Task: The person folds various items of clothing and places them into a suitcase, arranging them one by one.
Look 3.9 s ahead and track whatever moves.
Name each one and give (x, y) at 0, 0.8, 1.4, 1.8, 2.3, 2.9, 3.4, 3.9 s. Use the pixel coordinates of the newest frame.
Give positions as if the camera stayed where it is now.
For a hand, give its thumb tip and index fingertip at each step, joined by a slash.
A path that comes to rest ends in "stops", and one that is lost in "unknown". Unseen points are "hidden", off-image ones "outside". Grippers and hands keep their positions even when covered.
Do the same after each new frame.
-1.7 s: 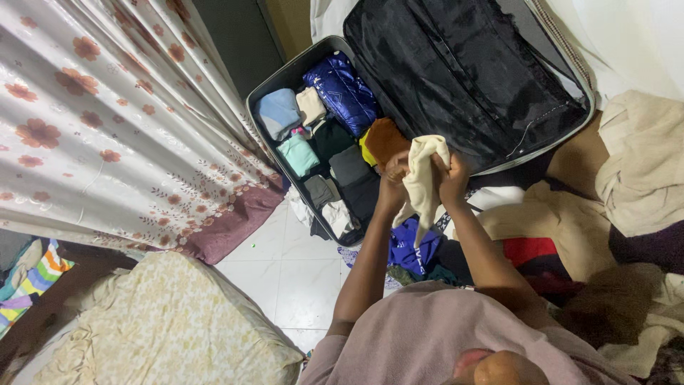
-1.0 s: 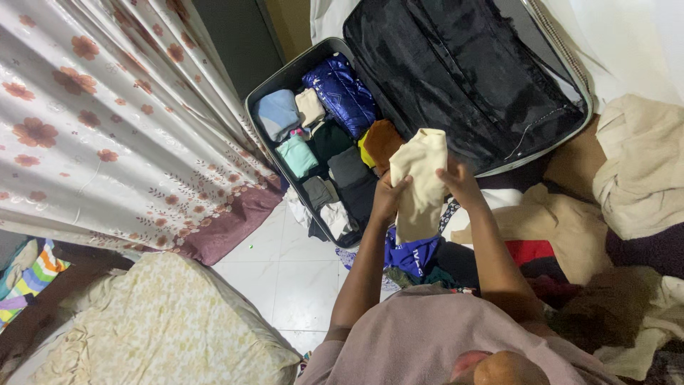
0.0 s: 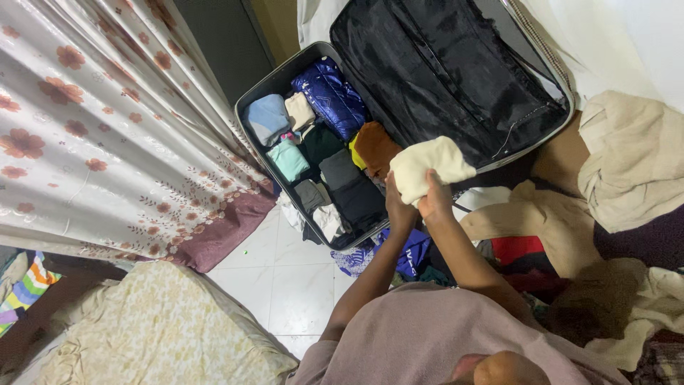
cream garment: (430, 166) (402, 171) (426, 167) (425, 165) (431, 185) (350, 151) (298, 111) (296, 102)
left hand: (423, 192)/(389, 170) (395, 185)/(388, 175) (435, 185)/(431, 167) (425, 175)/(429, 168) (418, 183)/(424, 181) (335, 168)/(330, 164) (293, 201)/(295, 201) (291, 210)/(293, 207)
right hand: (429, 170)/(428, 163) (410, 179)/(414, 172) (433, 179)/(434, 157) (431, 191)/(434, 164) (454, 174)/(445, 162) (353, 146)/(361, 132) (297, 102)/(306, 89) (289, 113)/(292, 97)

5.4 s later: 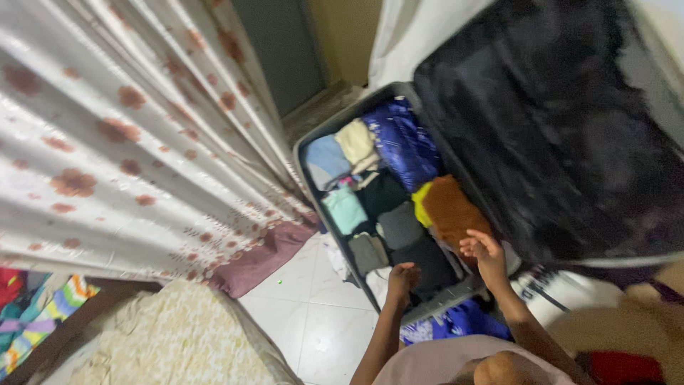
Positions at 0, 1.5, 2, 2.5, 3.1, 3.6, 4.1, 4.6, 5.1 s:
beige ribbed pants: (631, 326) (605, 307) (588, 306) (626, 301) (523, 264) (479, 288) (471, 244) (459, 244) (475, 234)
left hand: (411, 261)/(414, 258) (510, 337)/(518, 336) (511, 349)/(510, 340) (514, 338)/(513, 330) (583, 327)/(546, 268) (475, 278)/(481, 273) (502, 275)/(488, 266) (496, 266)/(480, 265) (503, 278)/(508, 263)
right hand: (473, 239)/(467, 231) outside outside/(683, 307) outside (653, 341)/(659, 330) (548, 308)/(544, 291) (520, 269)/(529, 262) (504, 281)/(503, 261) (527, 276)/(531, 246)

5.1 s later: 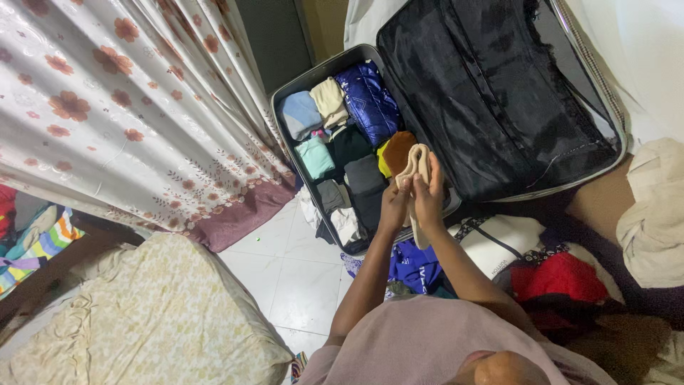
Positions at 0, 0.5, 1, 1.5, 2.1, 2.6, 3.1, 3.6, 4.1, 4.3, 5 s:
beige ribbed pants: (416, 176) (412, 178) (401, 192) (403, 198) (422, 170) (404, 172) (387, 173) (402, 179) (413, 179) (408, 181) (402, 194)
left hand: (408, 180)/(417, 173) (410, 176)/(416, 166) (389, 173)/(390, 161) (389, 171)/(373, 150) (421, 194)/(392, 179) (403, 196)/(404, 186) (397, 186)/(378, 169) (425, 208)/(411, 170) (395, 193)/(380, 186) (386, 195)/(385, 186) (399, 200)/(390, 193)
right hand: (420, 172)/(430, 156) (409, 181)/(420, 149) (412, 175)/(436, 140) (419, 172)/(416, 160) (454, 167)/(438, 159) (414, 173)/(444, 156) (395, 198)/(402, 190) (424, 189)/(424, 181) (440, 193)/(437, 177) (438, 191)/(432, 177) (430, 188)/(437, 179)

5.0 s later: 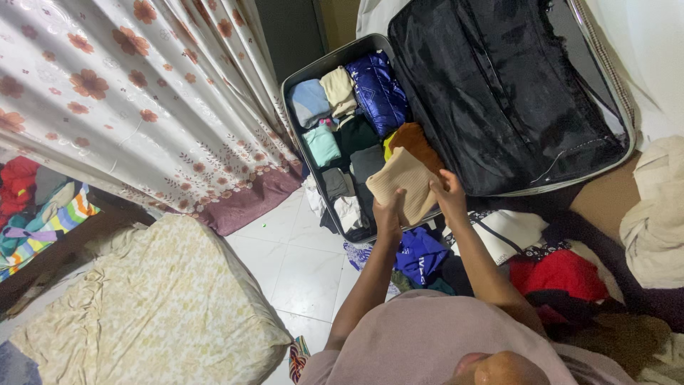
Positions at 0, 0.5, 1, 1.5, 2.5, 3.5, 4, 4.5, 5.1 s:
beige ribbed pants: (404, 185) (432, 203) (430, 219) (417, 202) (369, 160) (369, 161) (368, 154) stops
left hand: (400, 191)/(392, 184) (438, 212)/(426, 190) (420, 219)/(417, 200) (412, 207)/(403, 195) (348, 200)/(340, 197) (326, 215)/(325, 214) (329, 211)/(330, 210) (352, 206)/(352, 204) (404, 208)/(405, 210)
right hand: (432, 181)/(440, 172) (451, 184)/(448, 172) (446, 204)/(442, 195) (428, 191)/(434, 183) (370, 151)/(380, 149) (353, 174)/(366, 148) (355, 168)/(364, 141) (367, 171)/(377, 153) (488, 194)/(495, 189)

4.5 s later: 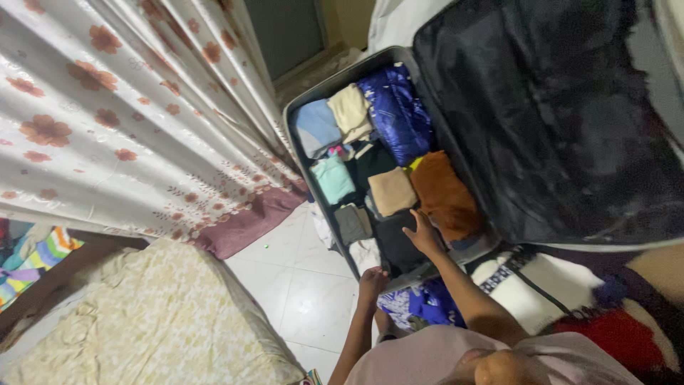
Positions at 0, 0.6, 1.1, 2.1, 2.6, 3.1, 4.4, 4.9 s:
white jacket with black patterned trim: (538, 287) (538, 287) (538, 287) (531, 286) (545, 305) (499, 264) (500, 319) (462, 303)
left hand: (382, 265)/(382, 261) (448, 273)/(448, 273) (481, 294)/(481, 291) (431, 334)/(434, 332) (441, 316)/(441, 313) (495, 307)/(488, 268) (483, 289)/(484, 266) (461, 271)/(459, 251)
right hand: (398, 224)/(409, 202) (556, 263)/(561, 254) (669, 315)/(673, 300) (533, 291)/(543, 285) (579, 285)/(589, 292) (481, 325)/(476, 294) (486, 286)/(485, 265) (495, 271)/(495, 244)

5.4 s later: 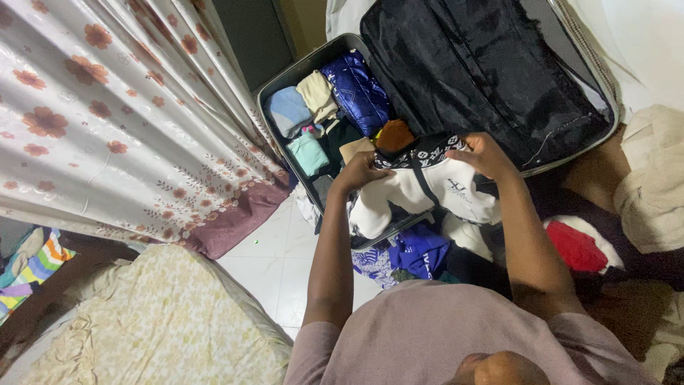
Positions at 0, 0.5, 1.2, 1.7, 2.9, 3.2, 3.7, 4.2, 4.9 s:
white jacket with black patterned trim: (422, 187) (418, 182) (397, 160) (415, 183) (423, 175) (426, 176) (419, 176) (436, 160) (435, 158)
left hand: (391, 172)/(386, 164) (391, 150)/(390, 145) (416, 157)/(403, 155) (409, 156)/(413, 144) (399, 152)/(407, 145) (415, 166)/(416, 163) (419, 163)/(405, 144) (436, 195)/(401, 171) (409, 193)/(381, 167)
right hand: (448, 153)/(458, 157) (442, 140)/(467, 152) (402, 181)/(410, 148) (421, 167)/(425, 139) (425, 144)/(432, 137) (430, 151)/(437, 143) (427, 166)/(428, 156) (438, 160)/(436, 154) (447, 153)/(440, 147)

